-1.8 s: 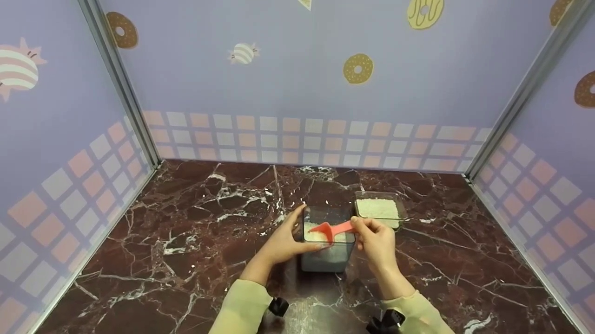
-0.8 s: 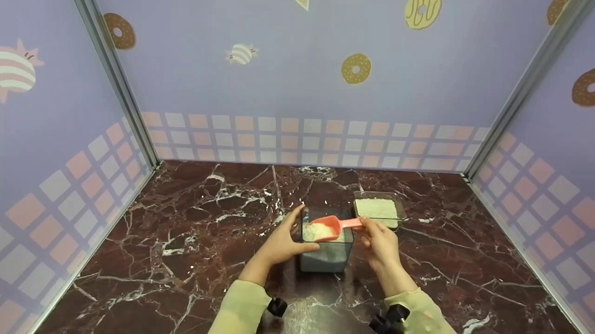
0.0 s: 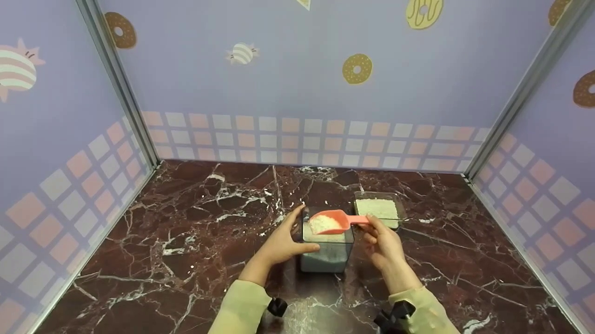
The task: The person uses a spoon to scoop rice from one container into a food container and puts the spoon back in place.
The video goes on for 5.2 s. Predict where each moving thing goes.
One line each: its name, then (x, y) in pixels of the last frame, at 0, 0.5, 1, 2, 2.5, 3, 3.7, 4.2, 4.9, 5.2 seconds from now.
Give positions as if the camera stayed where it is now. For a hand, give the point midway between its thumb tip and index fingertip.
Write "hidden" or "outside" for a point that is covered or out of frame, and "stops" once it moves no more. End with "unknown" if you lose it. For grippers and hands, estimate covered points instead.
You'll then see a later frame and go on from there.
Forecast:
red plastic scoop: (341, 220) (370, 204) (398, 203) (401, 195) (370, 199) (342, 228) (327, 233) (328, 231) (334, 225) (336, 222)
right hand: (363, 213) (395, 203) (423, 205) (427, 200) (401, 197) (356, 217) (345, 221) (350, 220) (358, 218) (358, 216)

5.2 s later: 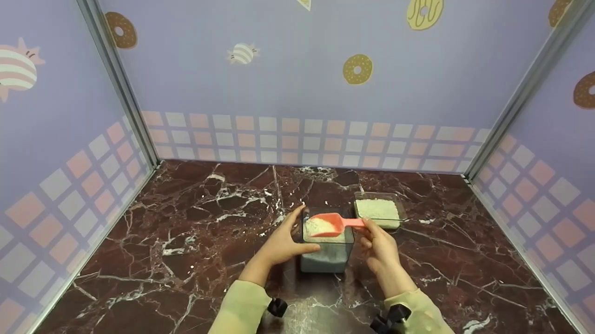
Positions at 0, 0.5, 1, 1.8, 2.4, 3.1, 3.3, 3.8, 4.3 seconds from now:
red plastic scoop: (336, 223) (342, 219) (389, 197) (398, 202) (390, 192) (333, 226) (326, 228) stops
right hand: (359, 216) (362, 215) (412, 203) (406, 203) (418, 198) (344, 219) (339, 223) (343, 222) (350, 219)

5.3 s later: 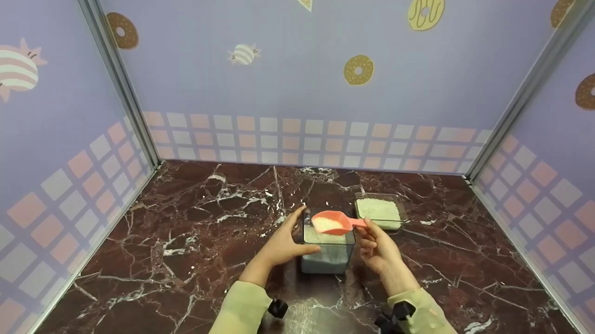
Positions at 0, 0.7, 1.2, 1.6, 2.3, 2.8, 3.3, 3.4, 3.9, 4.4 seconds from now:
red plastic scoop: (343, 222) (386, 202) (408, 205) (408, 201) (351, 217) (338, 230) (330, 234) (329, 234) (328, 231) (335, 226)
right hand: (361, 218) (411, 203) (422, 205) (420, 203) (376, 208) (339, 231) (345, 222) (346, 222) (351, 220) (359, 216)

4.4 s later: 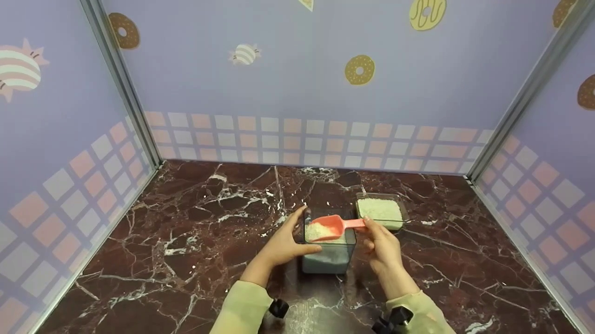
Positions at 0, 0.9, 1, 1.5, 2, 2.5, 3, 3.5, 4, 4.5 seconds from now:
red plastic scoop: (336, 225) (375, 202) (386, 199) (394, 203) (394, 195) (353, 214) (333, 232) (330, 235) (328, 232) (333, 228)
right hand: (360, 216) (400, 204) (411, 204) (410, 205) (416, 198) (380, 206) (340, 227) (344, 223) (349, 222) (358, 219)

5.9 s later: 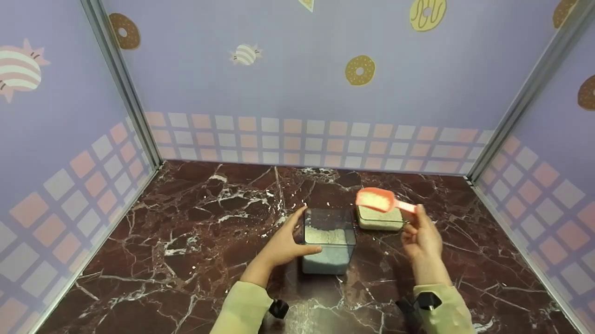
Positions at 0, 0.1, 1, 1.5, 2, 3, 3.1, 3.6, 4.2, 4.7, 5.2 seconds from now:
red plastic scoop: (387, 201) (398, 199) (407, 198) (364, 206) (340, 228) (330, 235) (329, 234) (331, 230) (337, 225) (356, 212) (395, 203)
right hand: (412, 204) (421, 205) (424, 201) (398, 201) (341, 229) (347, 223) (348, 222) (357, 220) (361, 216) (385, 208) (419, 207)

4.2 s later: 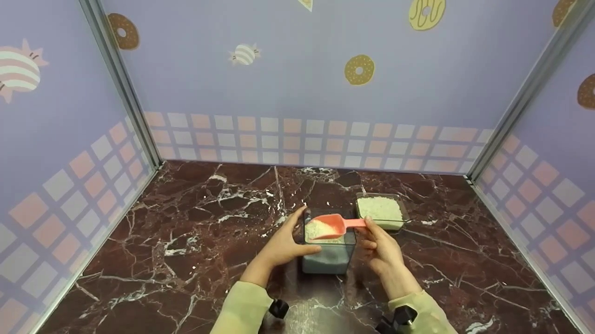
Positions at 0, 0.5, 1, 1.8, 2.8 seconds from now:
red plastic scoop: (337, 225) (356, 212) (395, 203) (395, 197) (327, 230)
right hand: (360, 216) (384, 207) (419, 207) (412, 200) (348, 222)

